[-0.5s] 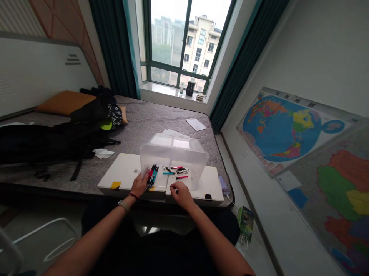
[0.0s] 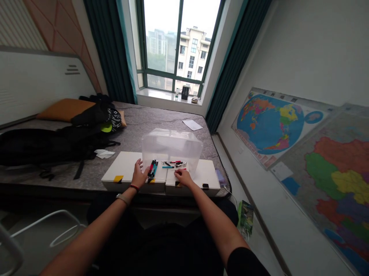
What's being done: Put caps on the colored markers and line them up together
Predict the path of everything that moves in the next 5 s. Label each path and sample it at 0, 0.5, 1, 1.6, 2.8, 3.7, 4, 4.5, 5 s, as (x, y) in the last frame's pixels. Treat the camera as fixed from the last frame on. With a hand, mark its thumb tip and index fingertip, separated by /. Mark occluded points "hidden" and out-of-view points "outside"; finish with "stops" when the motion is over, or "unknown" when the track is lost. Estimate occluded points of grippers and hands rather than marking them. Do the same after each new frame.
teal marker: (168, 167) (168, 167) (171, 167) (168, 165) (176, 169) (176, 166) (178, 166) (166, 161) (166, 161)
left hand: (149, 167)/(141, 159) (169, 177)/(173, 174) (169, 166)/(173, 164) (170, 164)/(172, 161) (175, 170)/(179, 167) (174, 170)/(179, 165) (175, 170)/(180, 167) (164, 164)/(167, 163) (164, 164)/(166, 164)
right hand: (176, 174)/(175, 174) (179, 170)/(178, 171) (179, 169)/(179, 171) (179, 169)/(178, 171) (179, 169)/(178, 171) (179, 166)/(179, 167) (180, 166)/(179, 168) (181, 161)/(178, 164) (177, 158)/(179, 159)

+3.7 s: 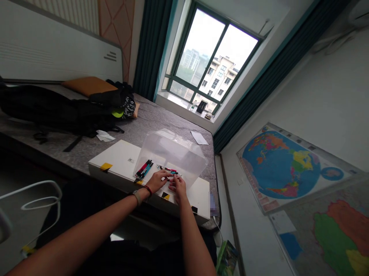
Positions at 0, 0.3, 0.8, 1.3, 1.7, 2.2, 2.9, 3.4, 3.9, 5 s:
teal marker: (170, 176) (172, 176) (161, 166) (161, 166) (161, 165) (160, 164) stops
left hand: (167, 179)/(173, 175) (168, 179)/(174, 178) (159, 169)/(162, 168) (159, 168)/(161, 169) (158, 168)/(160, 168) (157, 167)/(159, 167) (157, 165)/(157, 164) (156, 164)/(157, 162) (157, 166)/(158, 163) (156, 166)/(157, 166)
right hand: (174, 176)/(173, 177) (175, 176)/(173, 179) (178, 172)/(174, 174) (174, 167)/(176, 168) (173, 173)/(175, 171) (177, 171)/(177, 168) (178, 175)/(176, 171) (177, 174)/(175, 173) (181, 172)/(179, 170) (164, 169)/(165, 166)

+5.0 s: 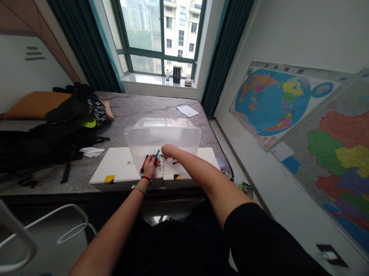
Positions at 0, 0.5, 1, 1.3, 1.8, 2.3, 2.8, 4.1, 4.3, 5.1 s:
teal marker: (157, 156) (157, 155) (157, 155) (157, 155) (155, 155) (150, 163) (158, 167) (156, 162) (158, 159) (164, 147)
thin white pen refill: hidden hidden hidden hidden hidden hidden hidden hidden (178, 141) (179, 158)
left hand: (155, 157)/(156, 156) (155, 157)/(156, 155) (155, 157)/(156, 155) (156, 157)/(156, 155) (155, 158)/(155, 155) (153, 161)/(152, 164) (159, 163)/(159, 167) (156, 158)/(159, 160) (157, 157)/(159, 156) (162, 150)/(165, 149)
right hand: (164, 156)/(164, 153) (166, 156)/(166, 152) (167, 157)/(167, 154) (165, 157)/(165, 153) (162, 154)/(161, 154) (164, 154)/(162, 155) (161, 155)/(157, 155) (167, 144)/(166, 145) (175, 142)/(174, 143) (176, 158)/(176, 159)

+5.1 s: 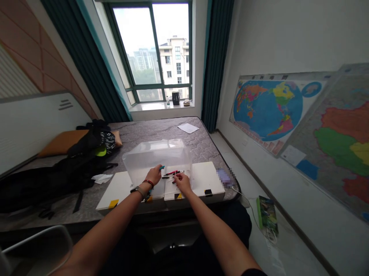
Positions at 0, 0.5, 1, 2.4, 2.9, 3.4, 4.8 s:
teal marker: (162, 167) (165, 170) (167, 172) (155, 179) stops
left hand: (160, 170)/(164, 169) (163, 176)/(164, 173) (164, 176)/(165, 175) (163, 180)/(163, 180) stops
right hand: (174, 176)/(174, 177) (175, 177)/(174, 176) (176, 177)/(177, 172) (174, 176)/(175, 177) (174, 176)/(172, 176) (169, 166)/(169, 167) unknown

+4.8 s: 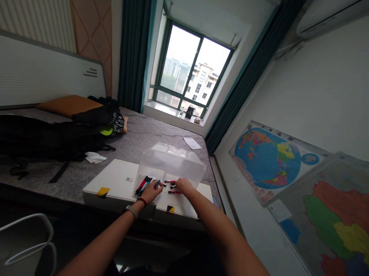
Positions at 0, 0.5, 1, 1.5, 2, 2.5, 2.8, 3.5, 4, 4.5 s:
teal marker: (157, 183) (162, 182) (165, 182) (168, 180) (156, 178) (160, 185) stops
thin white pen refill: hidden hidden hidden hidden (180, 181) (174, 182) (172, 181) (174, 177) (173, 180) (171, 179)
left hand: (162, 187)/(161, 187) (163, 186)/(163, 186) (162, 185)/(162, 183) (165, 182)/(164, 182) (165, 179)/(164, 179) (167, 186)/(166, 185) stops

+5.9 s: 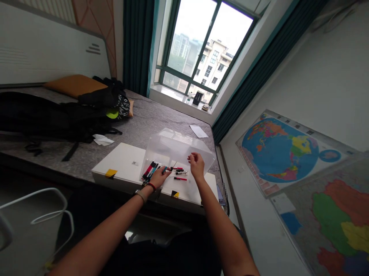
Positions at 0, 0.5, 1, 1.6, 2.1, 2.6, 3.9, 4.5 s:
thin white pen refill: (175, 164) (173, 164) (170, 161) (168, 159) (167, 159) (166, 159) (176, 157) (172, 157)
black pen piece: (171, 169) (171, 168) (168, 167) (168, 166) (168, 166) (167, 164) (177, 164) (173, 164)
left hand: (171, 172)/(170, 171) (170, 171)/(169, 171) (169, 170)/(168, 169) (169, 169)/(167, 167) (168, 169)/(167, 168) (169, 167)/(167, 166) (180, 166)/(177, 164) (174, 167)/(173, 165)
right hand: (189, 156)/(189, 154) (182, 169)/(179, 169) (182, 163)/(180, 163) (172, 171)/(170, 170) (170, 173)/(167, 171) (176, 166)/(175, 166) (178, 170)/(179, 168) (177, 168)/(174, 169)

